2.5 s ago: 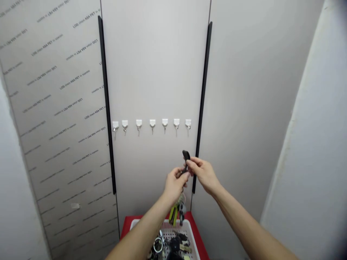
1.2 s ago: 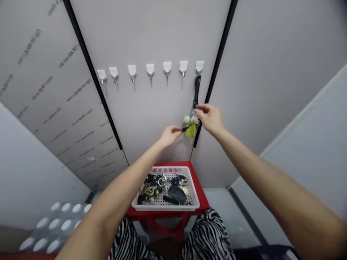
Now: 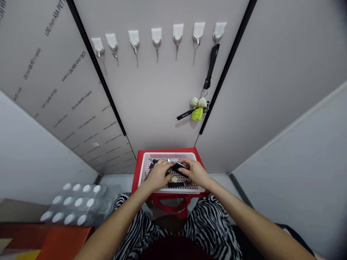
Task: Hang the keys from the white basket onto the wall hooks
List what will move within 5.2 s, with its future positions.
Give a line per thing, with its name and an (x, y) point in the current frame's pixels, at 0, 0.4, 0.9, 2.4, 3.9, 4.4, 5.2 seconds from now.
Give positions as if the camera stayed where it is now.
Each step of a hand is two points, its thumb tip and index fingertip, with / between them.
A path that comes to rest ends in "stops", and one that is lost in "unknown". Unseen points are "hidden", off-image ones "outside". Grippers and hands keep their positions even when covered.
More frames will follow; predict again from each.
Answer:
black key fob with leather strap: (178, 168) (181, 158) (179, 164) (191, 97) (191, 78) (189, 84) (189, 84)
left hand: (173, 176)/(175, 168) (182, 180)/(182, 174) (177, 158)/(179, 159) (185, 118)/(184, 112) (188, 108)/(188, 104) (163, 155)/(164, 150) (159, 164)/(162, 158)
right hand: (180, 170)/(177, 165) (184, 151)/(184, 148) (183, 162)/(178, 153) (198, 79)/(194, 85) unknown

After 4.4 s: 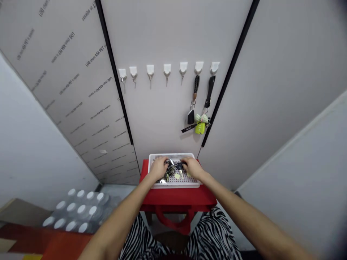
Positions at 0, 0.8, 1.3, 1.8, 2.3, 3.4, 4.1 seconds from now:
black-headed keys on silver clip: hidden (168, 171) (168, 169) (174, 166) (179, 112) (179, 102) (179, 102)
left hand: (168, 164)/(169, 159) (164, 172)/(167, 167) (164, 173)/(167, 167) (173, 169)/(173, 164) (176, 120)/(178, 118) (163, 150)/(163, 144) (161, 171)/(164, 165)
right hand: (183, 164)/(179, 161) (172, 166)/(170, 166) (171, 167)/(169, 167) (171, 160)/(171, 158) (177, 100)/(180, 100) (175, 144)/(174, 139) (170, 170)/(167, 169)

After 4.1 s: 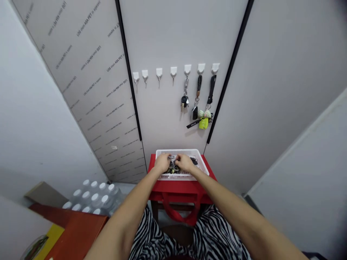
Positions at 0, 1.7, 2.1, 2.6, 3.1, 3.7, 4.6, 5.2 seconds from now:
slim key bunch on silver carabiner: (173, 161) (173, 96) stops
key ring with brass oval tag: (171, 167) (171, 167) (171, 167) (173, 167) (175, 164) (172, 163) (164, 121) (160, 87)
left hand: (168, 161)/(171, 156) (172, 99)/(173, 97) (170, 144)/(173, 142) (170, 168)/(172, 166) (174, 167)/(176, 159) (172, 155)/(173, 155) (162, 115)/(164, 117) (156, 79)/(156, 82)
right hand: (176, 161)/(174, 160) (172, 84)/(171, 90) (176, 133)/(173, 132) (177, 172)/(173, 167) (177, 158)/(175, 158) (175, 159)/(174, 160) (165, 113)/(166, 113) (163, 78)/(160, 77)

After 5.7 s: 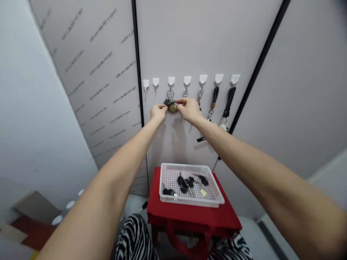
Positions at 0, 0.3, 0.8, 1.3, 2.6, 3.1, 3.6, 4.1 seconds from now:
small bunch of black keys: (190, 182) (190, 182) (188, 185) (185, 175) (176, 167) (174, 152) (157, 106) (156, 95)
right hand: (178, 108)/(175, 105) (185, 167)/(181, 166) (189, 189)/(189, 184) (190, 177)/(187, 174) (182, 167)/(179, 167) (176, 146)/(175, 150) (157, 99)/(156, 99) unknown

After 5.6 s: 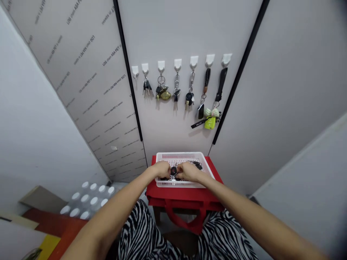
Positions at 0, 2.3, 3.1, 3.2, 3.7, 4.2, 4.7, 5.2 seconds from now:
black strap keychain with green charms: (214, 108) (214, 108) (214, 108) (214, 108) (214, 108) (218, 107) (231, 77) (195, 168)
black-headed keys on silver clip: (190, 95) (190, 95) (190, 95) (190, 95) (190, 95) (190, 95) (190, 95) (192, 74)
small ring of dark keys: (173, 172) (138, 93) stops
right hand: (178, 178)/(177, 176) (139, 94)/(135, 93) (184, 166)/(180, 169) (185, 161)/(180, 159) (219, 95)/(237, 59) (227, 89)/(227, 87) (242, 53)/(235, 61) (195, 150)/(195, 155)

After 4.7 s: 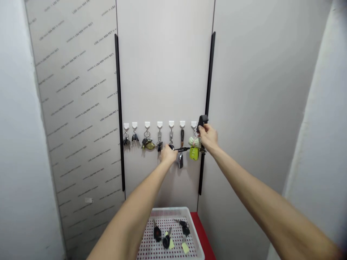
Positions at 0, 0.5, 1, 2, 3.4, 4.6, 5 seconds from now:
black strap keychain with green charms: (196, 142) (174, 238) (163, 230) stops
black key fob with leather strap: (182, 148) (182, 148) (183, 145) (171, 220) (174, 226) stops
black-headed keys on silver clip: (171, 141) (170, 134) (168, 148) (140, 234) stops
slim key bunch on silver carabiner: (160, 144) (160, 144) (160, 144) (160, 144) (164, 130) (168, 127) (167, 124)
left hand: (176, 151)/(170, 147) (168, 127)/(170, 129) (168, 141)/(170, 145) (143, 154)/(140, 152) unknown
right hand: (199, 129)/(196, 131) (175, 209)/(175, 216) (183, 137)/(181, 141) (166, 207)/(170, 215) (161, 123)/(160, 125) (163, 121)/(164, 124) (161, 118)/(163, 121)

